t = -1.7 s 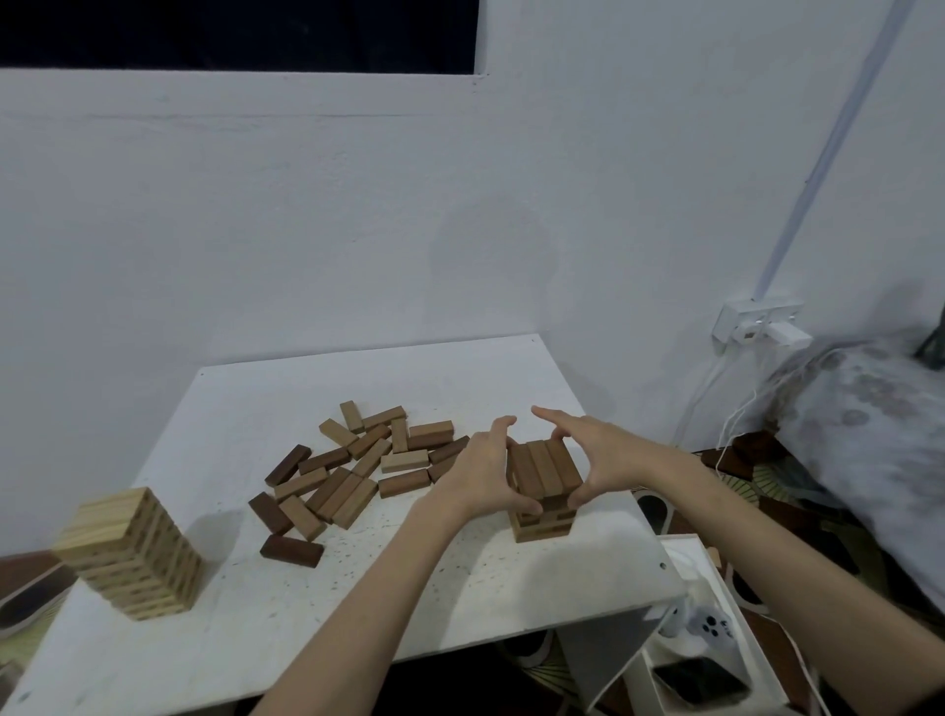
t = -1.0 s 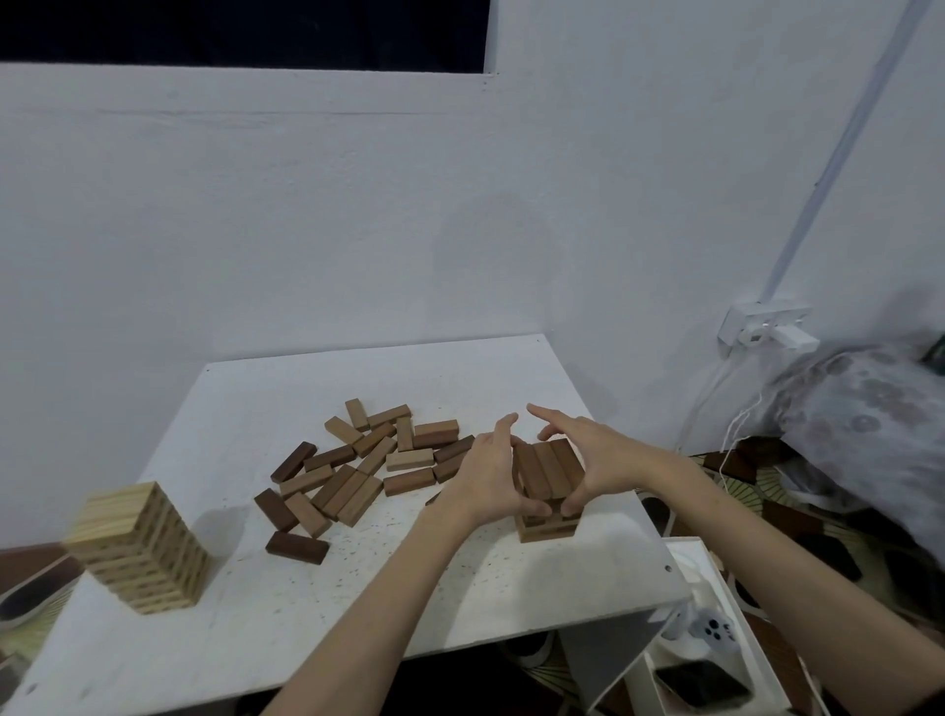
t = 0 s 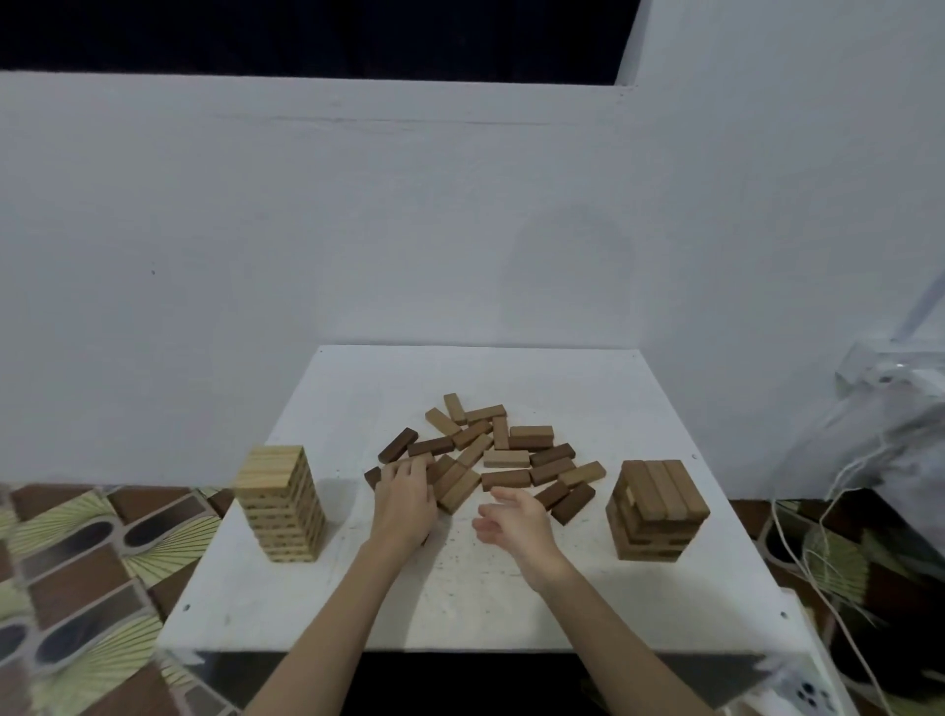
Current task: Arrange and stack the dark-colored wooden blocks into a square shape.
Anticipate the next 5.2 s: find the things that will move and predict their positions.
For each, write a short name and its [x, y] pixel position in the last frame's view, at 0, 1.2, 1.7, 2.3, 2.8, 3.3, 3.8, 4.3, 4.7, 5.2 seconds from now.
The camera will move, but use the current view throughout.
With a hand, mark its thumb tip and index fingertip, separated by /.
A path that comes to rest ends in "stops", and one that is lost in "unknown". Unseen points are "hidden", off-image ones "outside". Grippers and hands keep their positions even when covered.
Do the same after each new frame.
row of three brown wooden blocks: [449, 480] [474, 511] [477, 539] stops
left hand: [423, 480]/[430, 453] [441, 508]/[452, 470] [460, 576]/[474, 486] [465, 568]/[452, 485] [464, 559]/[446, 506] [458, 555]/[446, 508] stops
right hand: [485, 510]/[489, 495] [436, 523]/[514, 471] [495, 574]/[483, 472] [490, 562]/[518, 485] [507, 554]/[524, 501] [508, 548]/[521, 513] [508, 546]/[522, 509] [510, 546]/[522, 505] [508, 547]/[522, 502] [511, 550]/[520, 509]

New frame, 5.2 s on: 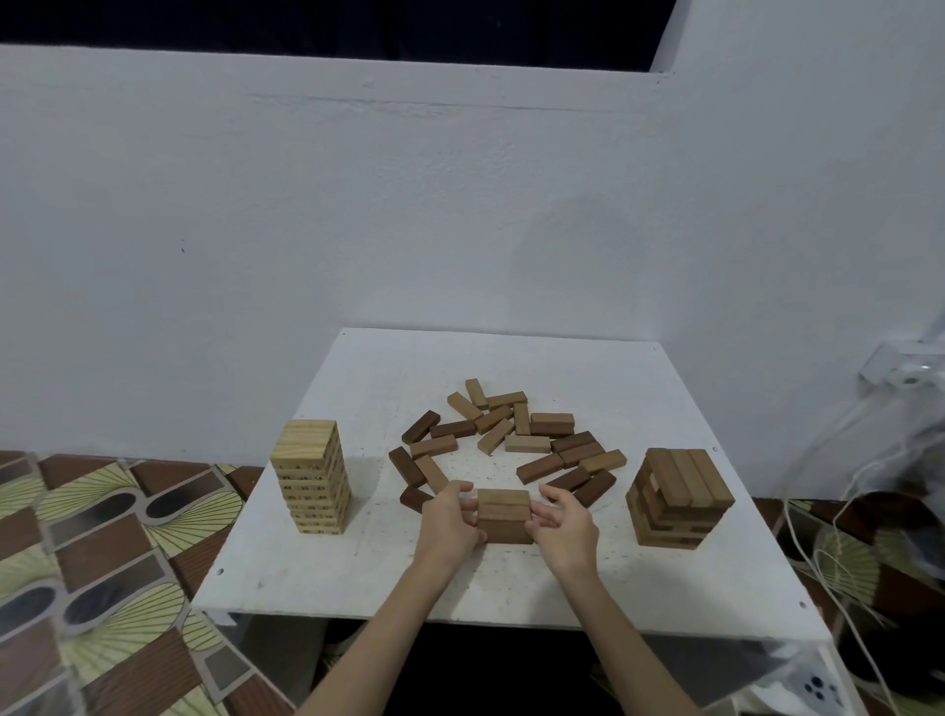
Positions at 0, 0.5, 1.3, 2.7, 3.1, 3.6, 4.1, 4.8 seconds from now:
row of three brown wooden blocks: [505, 515] [506, 510] [624, 432] [693, 469] stops
left hand: [479, 534]/[470, 485] [483, 530]/[469, 479] [598, 458]/[577, 404] [680, 458]/[622, 386] [689, 523]/[659, 412] [689, 513]/[665, 411] [697, 517]/[653, 404] [687, 459]/[654, 446]
right hand: [533, 531]/[542, 493] [531, 523]/[536, 485] [656, 449]/[666, 412] [775, 453]/[754, 409] [723, 524]/[688, 399] [723, 513]/[683, 398] [713, 517]/[684, 398] [775, 459]/[711, 438]

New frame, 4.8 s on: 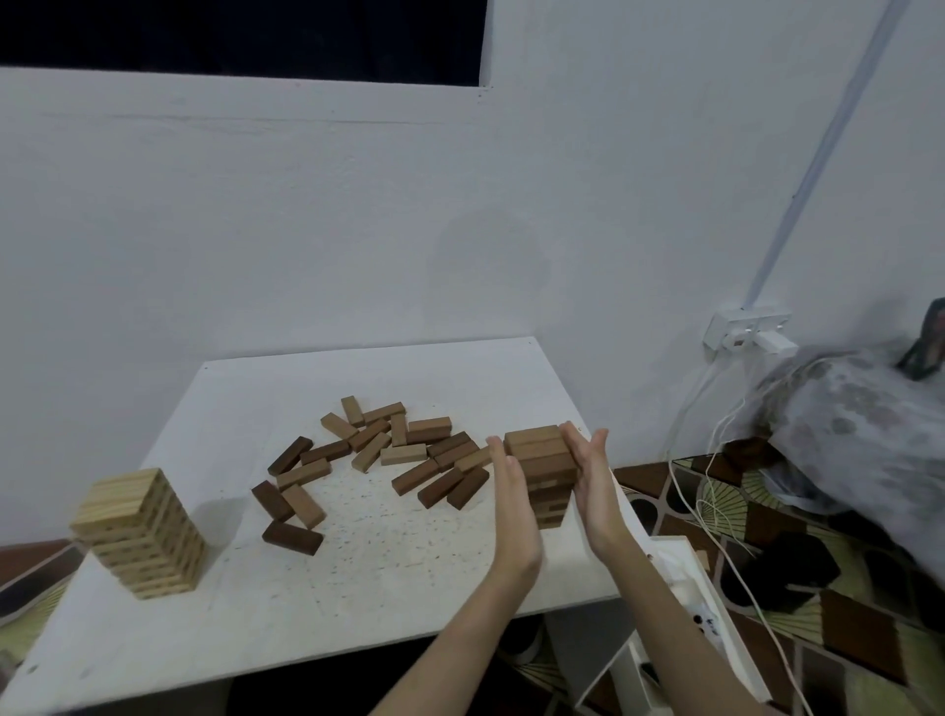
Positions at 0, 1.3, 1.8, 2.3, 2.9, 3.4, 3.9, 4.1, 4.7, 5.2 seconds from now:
row of three brown wooden blocks: [540, 450] [540, 451] [541, 451] [540, 452] [538, 452] [541, 452] [542, 451] [542, 453] [543, 453] [561, 452]
left hand: [520, 446]/[509, 437] [545, 503]/[507, 403] [536, 502]/[507, 404] [544, 496]/[512, 399] [537, 502]/[510, 398] [463, 413]/[495, 414] [504, 437]/[549, 438] [506, 438]/[544, 438] [516, 438]/[525, 439] [401, 403]/[409, 389]
right hand: [594, 433]/[556, 421] [573, 497]/[544, 391] [565, 495]/[530, 396] [560, 493]/[524, 394] [550, 496]/[516, 396] [599, 399]/[576, 401] [588, 423]/[552, 417] [586, 426]/[550, 418] [586, 428]/[551, 421] [473, 415]/[472, 386]

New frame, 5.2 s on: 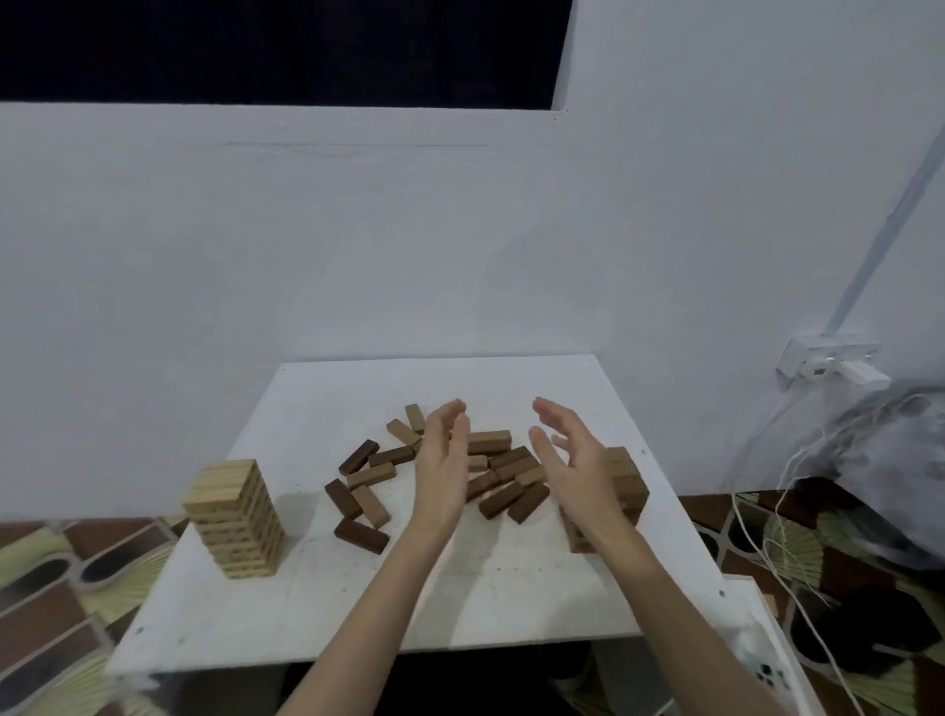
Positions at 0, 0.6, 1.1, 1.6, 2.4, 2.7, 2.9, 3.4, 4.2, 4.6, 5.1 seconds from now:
set of two dark blocks and one lighter brown block: [359, 512] [351, 516] [357, 518] [380, 527] [392, 541] [415, 551] stops
left hand: [463, 414]/[469, 401] [330, 529]/[341, 493] [345, 517]/[363, 489] [369, 539]/[355, 496] [355, 544]/[373, 519] [378, 540]/[400, 516] [427, 564]/[413, 503] [420, 587]/[417, 511] [415, 590]/[412, 507] [420, 587]/[415, 503] [423, 590]/[414, 503]
right hand: [532, 429]/[531, 401] [338, 561]/[371, 479] [361, 547]/[378, 484] [413, 527]/[421, 483] [406, 544]/[416, 504] [426, 567]/[444, 520] [424, 575]/[448, 494] [435, 582]/[430, 493] [430, 587]/[423, 491] [425, 586]/[419, 491] [421, 585]/[421, 490]

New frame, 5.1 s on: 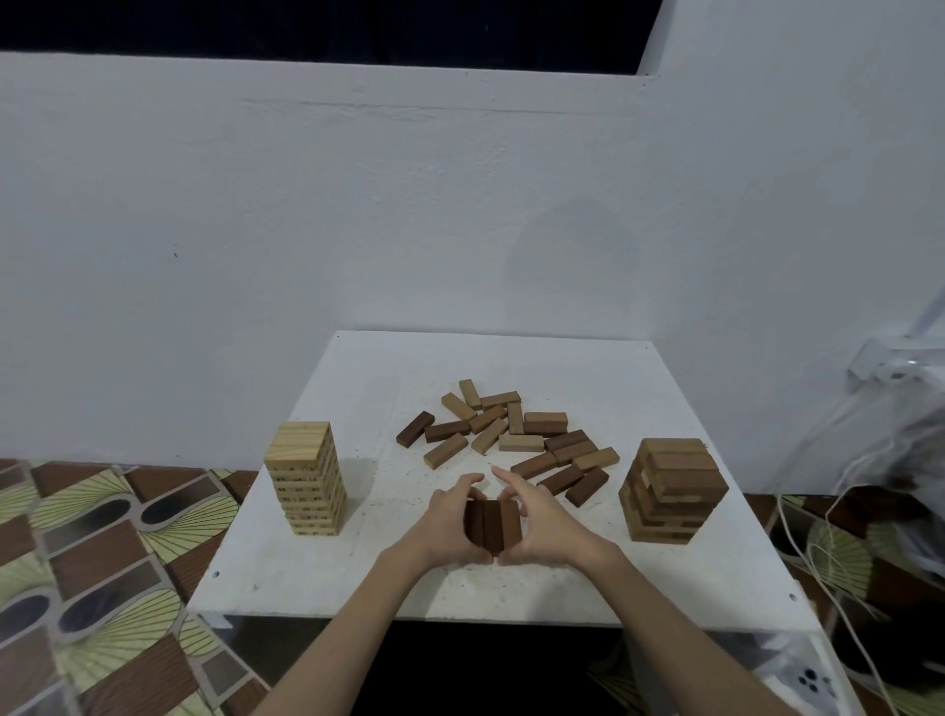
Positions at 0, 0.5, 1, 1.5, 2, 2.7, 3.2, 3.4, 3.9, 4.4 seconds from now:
set of two dark blocks and one lighter brown block: [493, 527] [494, 528] [495, 527] [495, 528] [507, 495] [655, 440] [681, 451] [683, 455] stops
left hand: [493, 563]/[483, 477] [488, 566]/[477, 475] [495, 561]/[477, 478] [496, 563]/[473, 484] [515, 534]/[484, 448] [664, 470]/[623, 379] [694, 482]/[648, 395] [698, 483]/[654, 398] [702, 487]/[661, 404] [687, 504]/[645, 409]
right hand: [492, 558]/[492, 465] [496, 562]/[494, 462] [498, 560]/[496, 464] [499, 563]/[497, 466] [512, 532]/[509, 426] [663, 476]/[657, 369] [693, 485]/[681, 391] [700, 489]/[685, 395] [702, 491]/[685, 403] [710, 509]/[694, 405]

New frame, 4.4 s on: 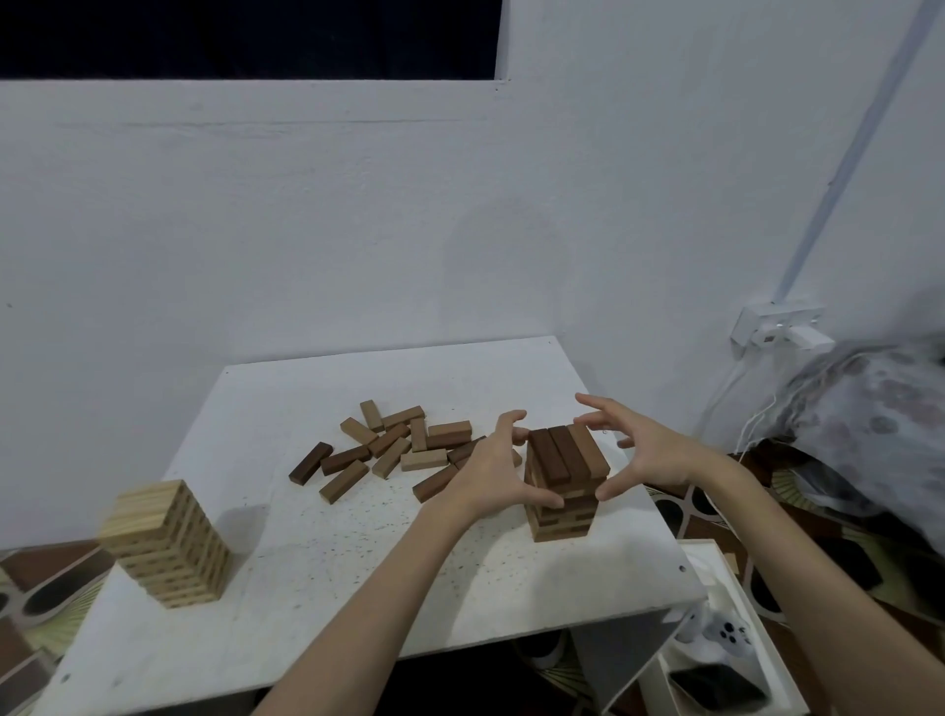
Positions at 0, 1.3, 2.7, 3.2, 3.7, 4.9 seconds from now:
left hand: [568, 501]/[527, 410] [553, 440]/[540, 427] [567, 498]/[531, 400] [567, 498]/[529, 400] [512, 456]/[484, 397] [408, 494]/[420, 478]
right hand: [593, 501]/[573, 399] [611, 431]/[578, 413] [576, 493]/[542, 388] [597, 490]/[559, 386] [542, 433]/[530, 368] [466, 533]/[496, 490]

